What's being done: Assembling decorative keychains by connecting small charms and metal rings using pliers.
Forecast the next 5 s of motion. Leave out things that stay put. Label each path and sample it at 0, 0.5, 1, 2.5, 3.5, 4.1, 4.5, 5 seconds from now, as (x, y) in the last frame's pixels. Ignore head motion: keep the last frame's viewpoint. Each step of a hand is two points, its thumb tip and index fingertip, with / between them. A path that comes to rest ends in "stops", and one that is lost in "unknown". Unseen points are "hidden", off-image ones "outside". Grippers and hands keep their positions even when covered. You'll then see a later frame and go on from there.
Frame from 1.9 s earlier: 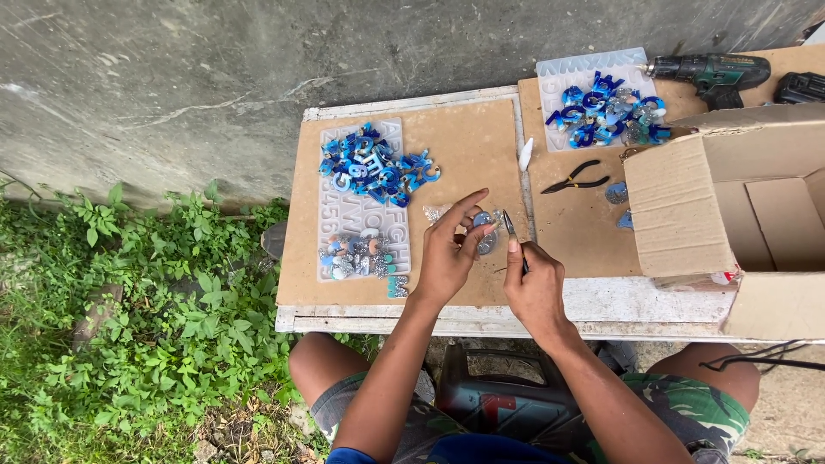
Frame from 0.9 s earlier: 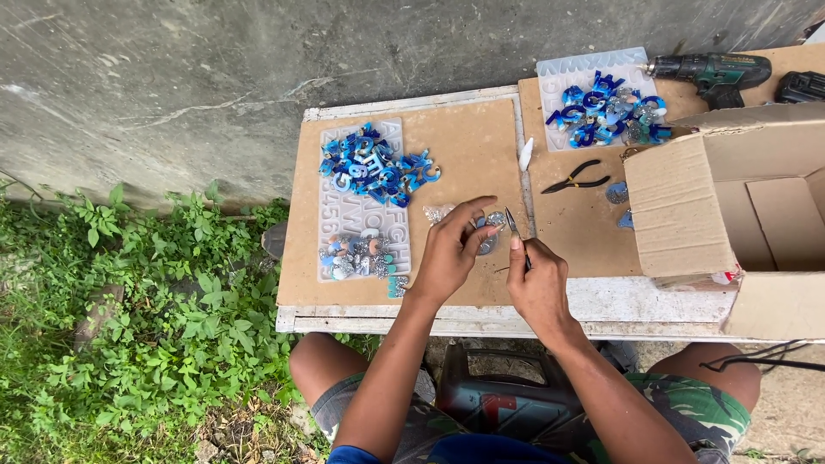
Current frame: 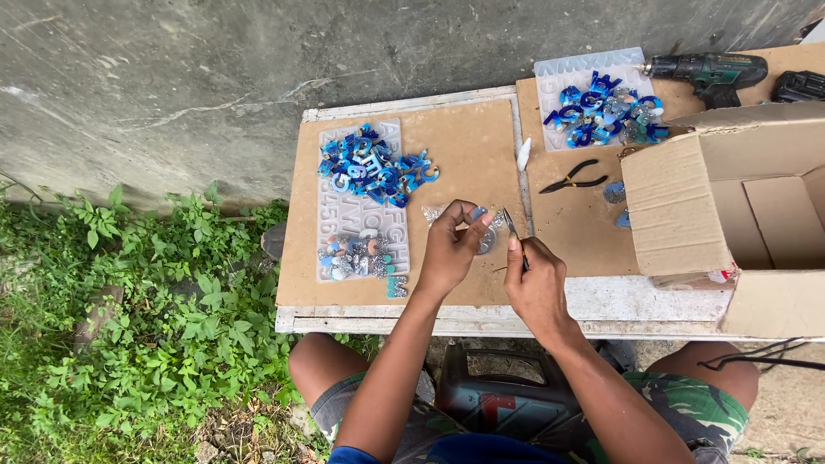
left hand: (489, 215)/(482, 221) (463, 198)/(480, 245) (493, 213)/(487, 230) (494, 222)/(494, 219) (501, 225)/(491, 217) (480, 194)/(486, 248) (487, 205)/(490, 226) (494, 216)/(493, 212)

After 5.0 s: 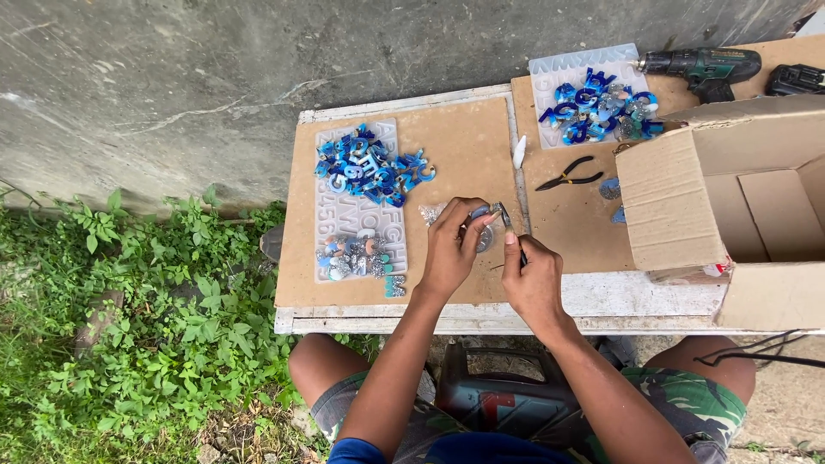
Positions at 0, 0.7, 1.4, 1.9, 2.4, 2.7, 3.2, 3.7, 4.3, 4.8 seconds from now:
black-handled needle-nose pliers: (511, 229) (512, 228) (513, 227) (513, 227) (511, 227) (511, 227) (511, 227) (511, 227) (519, 226) (534, 225)
left hand: (489, 214)/(489, 210) (490, 214)/(491, 225) (468, 200)/(477, 233) (486, 208)/(488, 218) (490, 217)/(484, 207) (489, 217)/(486, 210) (487, 216)/(491, 210) (484, 220)/(491, 213) (480, 215)/(478, 203) (473, 217)/(473, 207)
right hand: (512, 234)/(514, 267) (513, 231)/(515, 264) (513, 231)/(514, 263) (514, 232)/(515, 264) (512, 232)/(515, 265) (511, 233)/(516, 266) (511, 233)/(514, 267) (511, 233)/(514, 268) (521, 229)/(501, 250) (530, 225)/(518, 235)

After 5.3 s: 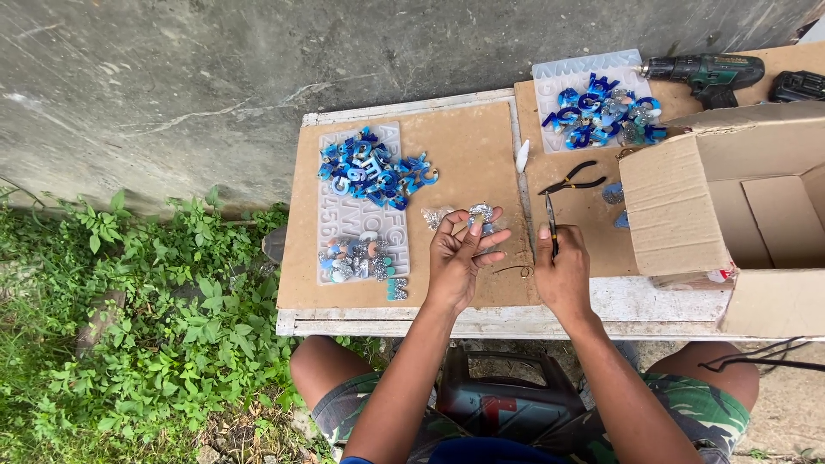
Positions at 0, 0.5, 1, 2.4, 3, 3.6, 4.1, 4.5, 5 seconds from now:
black-handled needle-nose pliers: (552, 224) (543, 242) (524, 245) (562, 236) (579, 237) (525, 241) stops
blue and silver glitter resin letter charm: (481, 218) (487, 230) (489, 237) (489, 226) (486, 226) (492, 232) stops
left hand: (477, 224)/(472, 218) (471, 231)/(480, 224) (476, 237)/(486, 228) (492, 237)/(490, 227) (488, 234)/(484, 225) (481, 235)/(494, 229) stops
right hand: (549, 225)/(540, 247) (540, 244)/(535, 251) (519, 250)/(531, 265) (555, 236)/(563, 254) (571, 243)/(586, 249) (521, 243)/(527, 258) (520, 245)/(529, 263) stops

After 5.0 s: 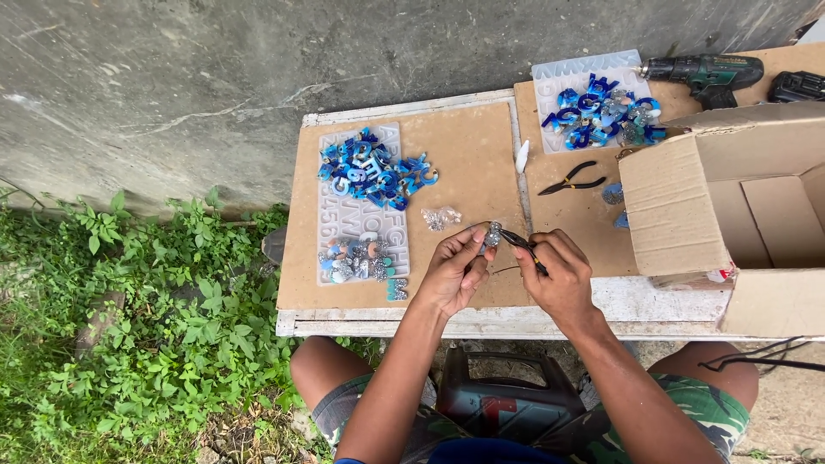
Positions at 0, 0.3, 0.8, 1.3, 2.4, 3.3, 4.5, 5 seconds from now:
black-handled needle-nose pliers: (525, 246) (537, 236) (559, 231) (586, 230) stops
blue and silver glitter resin letter charm: (491, 235) (487, 228) (492, 229) (453, 226) (451, 246) (457, 250) (476, 239) (480, 239)
small thin stick: hidden hidden hidden hidden (515, 267) (497, 249) (505, 235) (506, 233)
left hand: (481, 236)/(491, 226) (487, 234)/(489, 224) (499, 238)/(489, 227) (458, 239)/(457, 228) (449, 251)/(455, 245) (453, 254)/(460, 250) (463, 243)/(479, 252) (469, 242)/(484, 248)
right hand: (516, 244)/(532, 264) (534, 232)/(533, 253) (558, 226)/(560, 252) (573, 238)/(594, 236) (518, 267)/(520, 266) (504, 251)/(508, 254) (526, 239)/(522, 242) (527, 240)/(525, 242)

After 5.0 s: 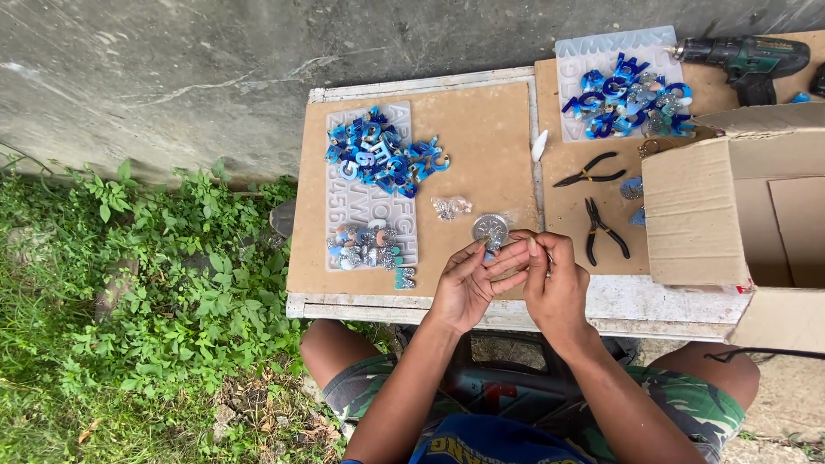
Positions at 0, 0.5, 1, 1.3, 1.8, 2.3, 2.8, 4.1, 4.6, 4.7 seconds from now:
blue and silver glitter resin letter charm: (492, 244) (494, 244) (494, 245) (492, 246) (454, 251) (466, 260) (483, 253) (486, 255) (479, 246) (482, 248)
left hand: (481, 246)/(497, 254) (483, 246)/(498, 252) (483, 246)/(496, 255) (482, 247)/(496, 255) (454, 261)/(457, 257) (469, 269)/(467, 264) (485, 263)/(480, 263) (486, 265)/(483, 266) (468, 245)/(482, 253) (472, 248)/(488, 256)
right hand: (541, 246)/(538, 247) (539, 244)/(537, 246) (539, 248)/(535, 249) (535, 246)/(533, 247) (524, 241)/(523, 249) (520, 240)/(521, 242) (529, 255)/(519, 257) (525, 256)/(518, 257) (540, 252)/(533, 252) (537, 248)/(531, 250)

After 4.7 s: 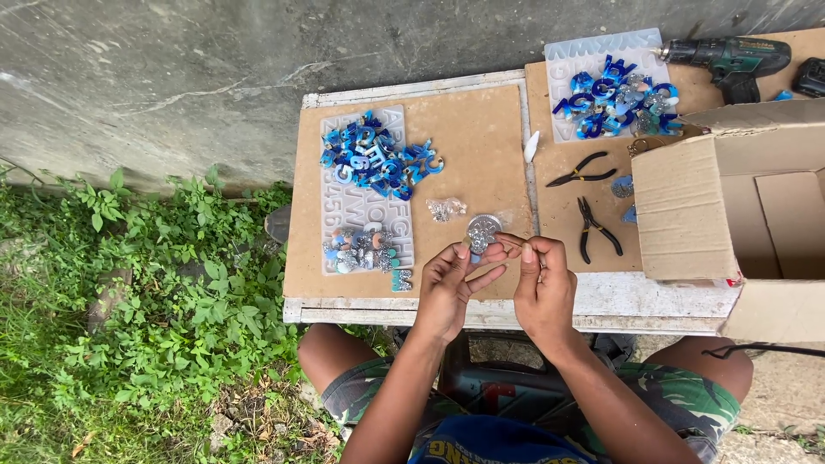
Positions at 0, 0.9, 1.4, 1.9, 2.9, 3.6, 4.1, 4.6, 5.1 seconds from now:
blue and silver glitter resin letter charm: (477, 247) (485, 251) (462, 261) (471, 266) (520, 256) (639, 84) (658, 93) stops
left hand: (467, 248)/(483, 256) (475, 249)/(492, 255) (450, 262)/(468, 268) (460, 264)/(477, 274) (493, 271)/(495, 264) (513, 334)/(505, 303) (501, 324)/(506, 307) (503, 321)/(507, 306) (517, 333)/(509, 297)
right hand: (531, 247)/(525, 249) (524, 247)/(517, 249) (531, 249)/(528, 253) (515, 256)/(516, 256) (527, 258)/(522, 254) (663, 94)/(660, 96) (659, 118)/(661, 125) (658, 113)/(655, 100) (547, 224)/(554, 200)

